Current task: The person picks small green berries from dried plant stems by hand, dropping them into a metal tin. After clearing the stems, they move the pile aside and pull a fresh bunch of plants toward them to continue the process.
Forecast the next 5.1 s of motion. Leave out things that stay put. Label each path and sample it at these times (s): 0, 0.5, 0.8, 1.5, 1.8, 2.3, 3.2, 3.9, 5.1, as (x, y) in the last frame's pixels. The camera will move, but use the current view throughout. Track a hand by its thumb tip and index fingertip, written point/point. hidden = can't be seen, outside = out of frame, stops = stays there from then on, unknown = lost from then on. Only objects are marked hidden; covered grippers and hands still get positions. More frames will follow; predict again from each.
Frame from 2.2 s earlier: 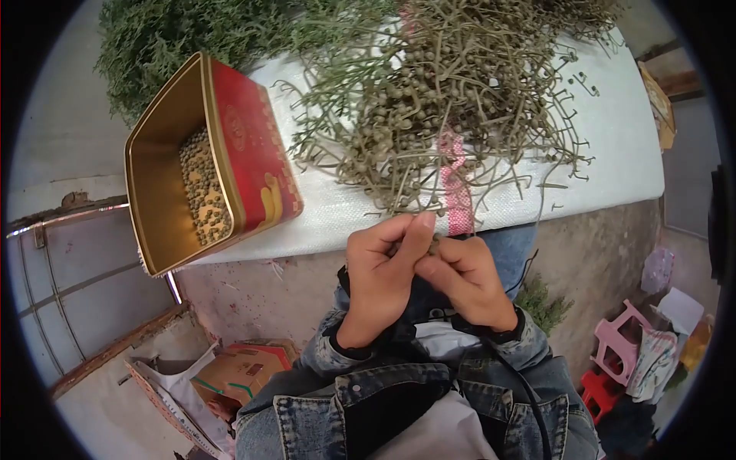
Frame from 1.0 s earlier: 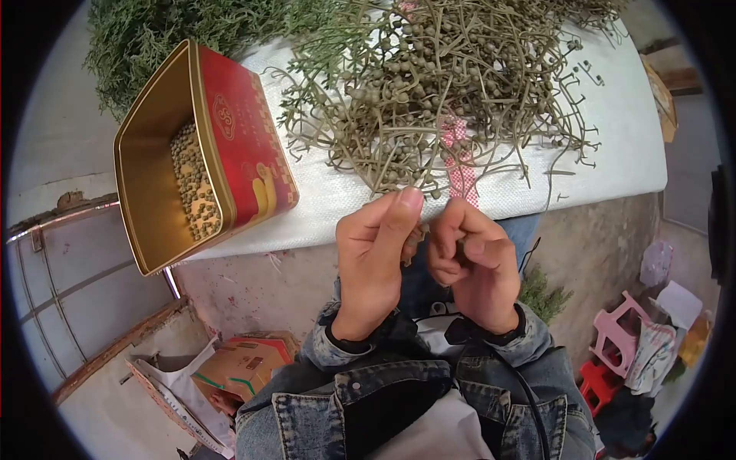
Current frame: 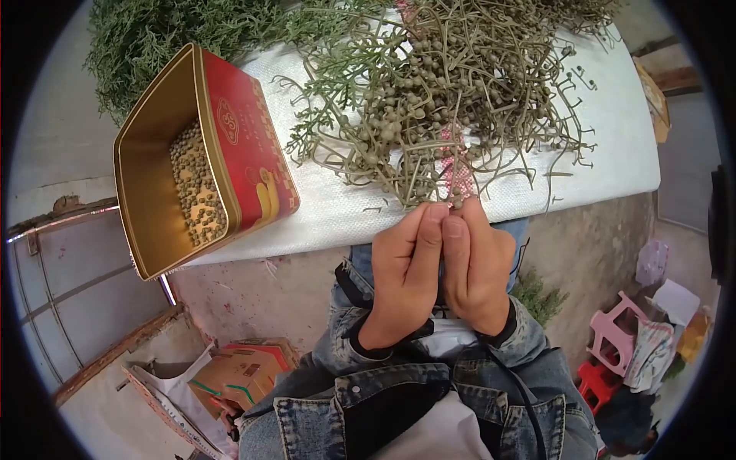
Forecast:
bunch of dried stems with berries: (389, 127) (391, 124) (390, 128) (380, 117) stops
left hand: (435, 210)/(448, 231) (438, 212)/(454, 236) (433, 220)/(444, 252) (379, 197)/(393, 250) (380, 203)/(400, 251) (417, 263)/(433, 246) (435, 305)/(416, 322) (351, 311)/(351, 321) (416, 286)/(422, 279)
right hand: (436, 219)/(448, 227) (444, 232)/(449, 240) (447, 238)/(448, 256) (537, 195)/(515, 234) (511, 198)/(481, 233) (427, 275)/(421, 250) (426, 316)/(443, 312) (445, 316)/(459, 306) (430, 301)/(433, 282)

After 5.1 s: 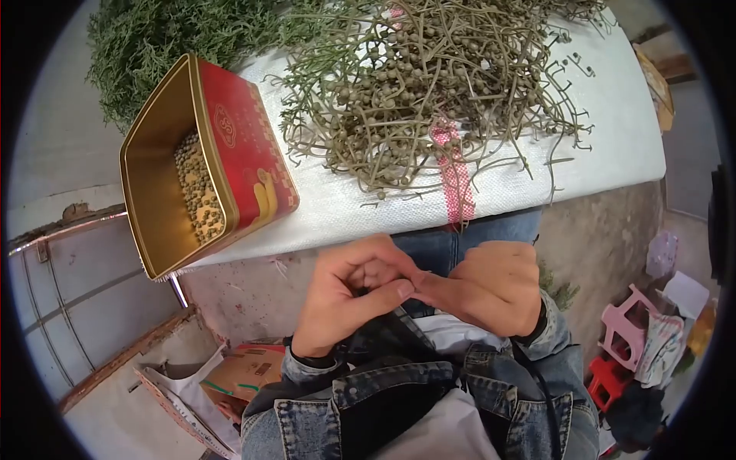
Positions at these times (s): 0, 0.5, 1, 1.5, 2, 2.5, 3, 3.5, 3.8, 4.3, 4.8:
bunch of dried stems with berries: (368, 109) (368, 109) (368, 109) (368, 109) (368, 109) (368, 109) (374, 107) (383, 112) stops
left hand: (410, 279)/(416, 272) (413, 278)/(407, 269) (426, 256)/(421, 245) (430, 255)/(426, 245) (429, 272)/(435, 269) (321, 205)/(315, 203) (410, 206)/(431, 217) (414, 196)/(442, 194) (411, 196)/(438, 204) (411, 185)/(442, 191) (415, 193)/(444, 199)
right hand: (426, 294)/(426, 275) (452, 293)/(432, 273) (435, 255)/(440, 235) (430, 236)/(436, 226) (445, 243)/(449, 266) (455, 185)/(461, 193) (426, 189)/(442, 183) (438, 223)/(430, 221) (431, 208)/(421, 239) (439, 214)/(423, 237) (455, 233)/(441, 256)

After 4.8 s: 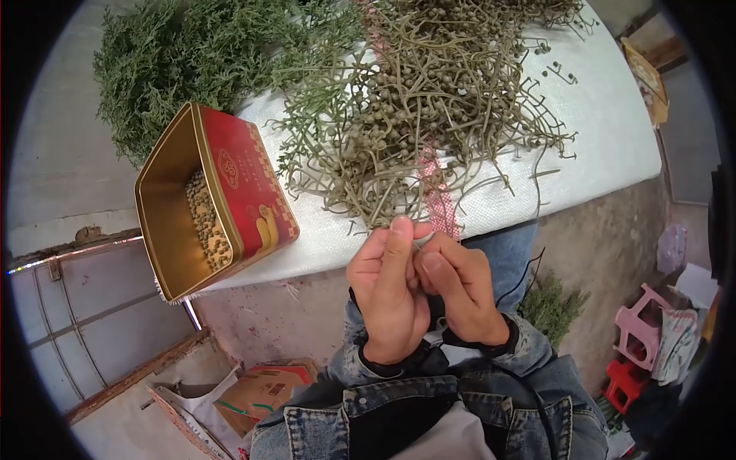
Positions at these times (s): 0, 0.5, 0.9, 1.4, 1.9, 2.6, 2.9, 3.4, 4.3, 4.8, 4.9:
left hand: (393, 223)/(422, 225) (356, 207)/(390, 215) (386, 225)/(429, 222) (446, 267)/(455, 275) (438, 293)/(425, 330) (410, 301)/(414, 308) (399, 301)/(392, 298) (386, 298)/(368, 293) (367, 365)/(359, 350) (366, 351)/(379, 348) (360, 348)/(378, 350)
right hand: (432, 256)/(424, 277) (433, 300)/(434, 306) (477, 273)/(462, 254) (453, 286)/(447, 250) (454, 316)/(465, 309) (428, 310)/(407, 283) (421, 300)/(397, 277) (399, 297)/(380, 279) (380, 363)/(364, 353) (375, 363)/(360, 354) (368, 363)/(353, 353)

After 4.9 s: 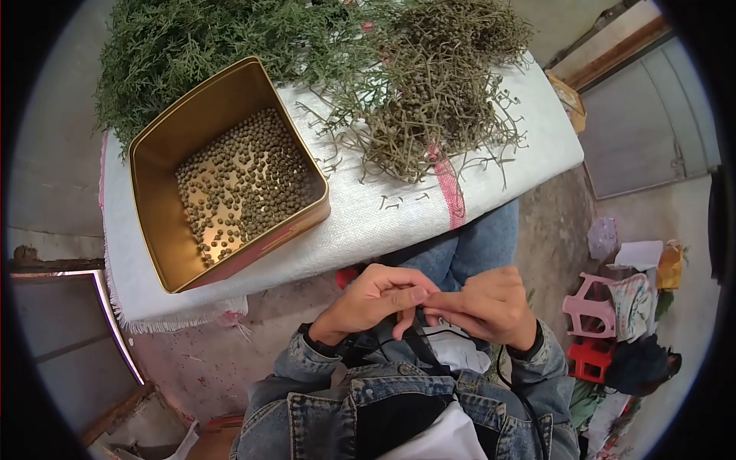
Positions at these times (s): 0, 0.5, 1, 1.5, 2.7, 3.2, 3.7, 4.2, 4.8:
bunch of dried stems with berries: (394, 129) (394, 129) (394, 129) (394, 129) (394, 129) (379, 133) (390, 137) (382, 144) (378, 137)
left hand: (426, 298)/(437, 300) (412, 310)/(421, 306) (381, 293)/(391, 287) (388, 258)/(386, 244) (365, 240)/(377, 238) (416, 223)/(433, 240) (411, 163)/(429, 172) (432, 167)/(439, 167) (395, 149)/(414, 164)
right hand: (437, 312)/(431, 295) (439, 299)/(440, 289) (405, 275)/(396, 264) (411, 243)/(405, 233) (410, 186)/(400, 173) (407, 101)/(401, 88) (447, 191)/(451, 183) (432, 175)/(427, 180) (442, 202)/(441, 209)

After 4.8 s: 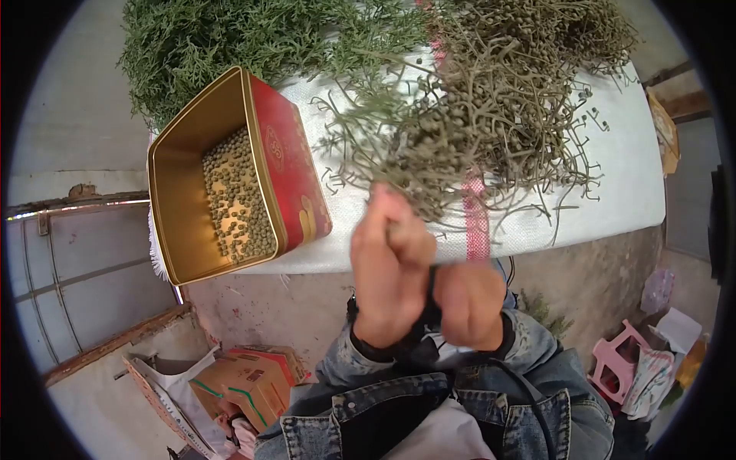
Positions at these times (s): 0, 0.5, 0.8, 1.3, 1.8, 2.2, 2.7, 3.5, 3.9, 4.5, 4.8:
bunch of dried stems with berries: (408, 147) (408, 142) (411, 145) (410, 151) (415, 157) (422, 163) (413, 148) (409, 147) (403, 144) (411, 150) (410, 152)
left hand: (396, 188)/(414, 214) (412, 198)/(441, 215) (393, 198)/(423, 217) (414, 215)/(433, 230) (427, 214)/(438, 236) (463, 214)/(477, 240) (393, 184)/(438, 193) (418, 194)/(457, 207) (395, 194)/(440, 207) (433, 201)/(458, 195) (431, 200)/(454, 196)
right hand: (437, 267)/(438, 272) (425, 250)/(442, 267) (432, 260)/(437, 259) (443, 226)/(459, 243) (438, 263)/(459, 271) (446, 263)/(468, 268) (465, 288)/(464, 295) (446, 236)/(452, 241) (449, 298)/(458, 305) (448, 232)/(496, 249) (445, 229)/(467, 245)

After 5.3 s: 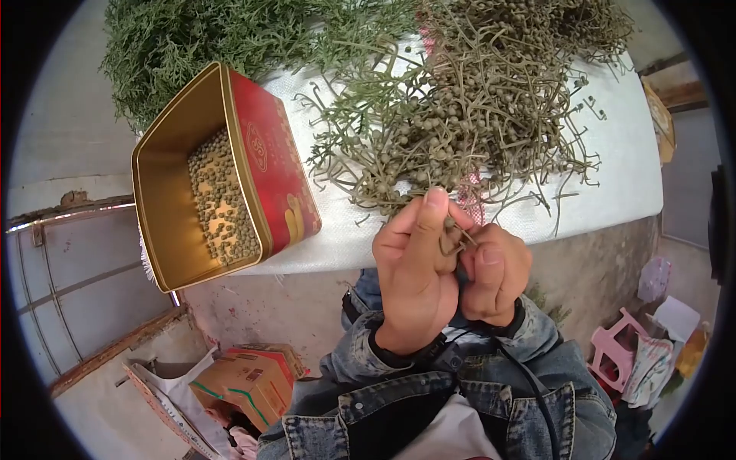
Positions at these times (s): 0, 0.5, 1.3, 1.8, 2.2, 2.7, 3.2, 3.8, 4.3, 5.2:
left hand: (418, 189)/(451, 216) (435, 201)/(447, 198) (414, 196)/(453, 209) (403, 189)/(436, 219) (421, 202)/(438, 244) (429, 215)/(433, 256) (438, 211)/(451, 241) (438, 215)/(469, 245) (401, 218)/(434, 249) (411, 211)/(459, 205)
right hand: (473, 245)/(464, 263) (481, 210)/(466, 243) (447, 238)/(449, 254) (513, 251)/(481, 271) (528, 197)/(504, 238) (452, 190)/(473, 220) (457, 240)/(475, 255) (464, 264)/(469, 273) (491, 311)/(487, 310) (439, 240)/(435, 259)

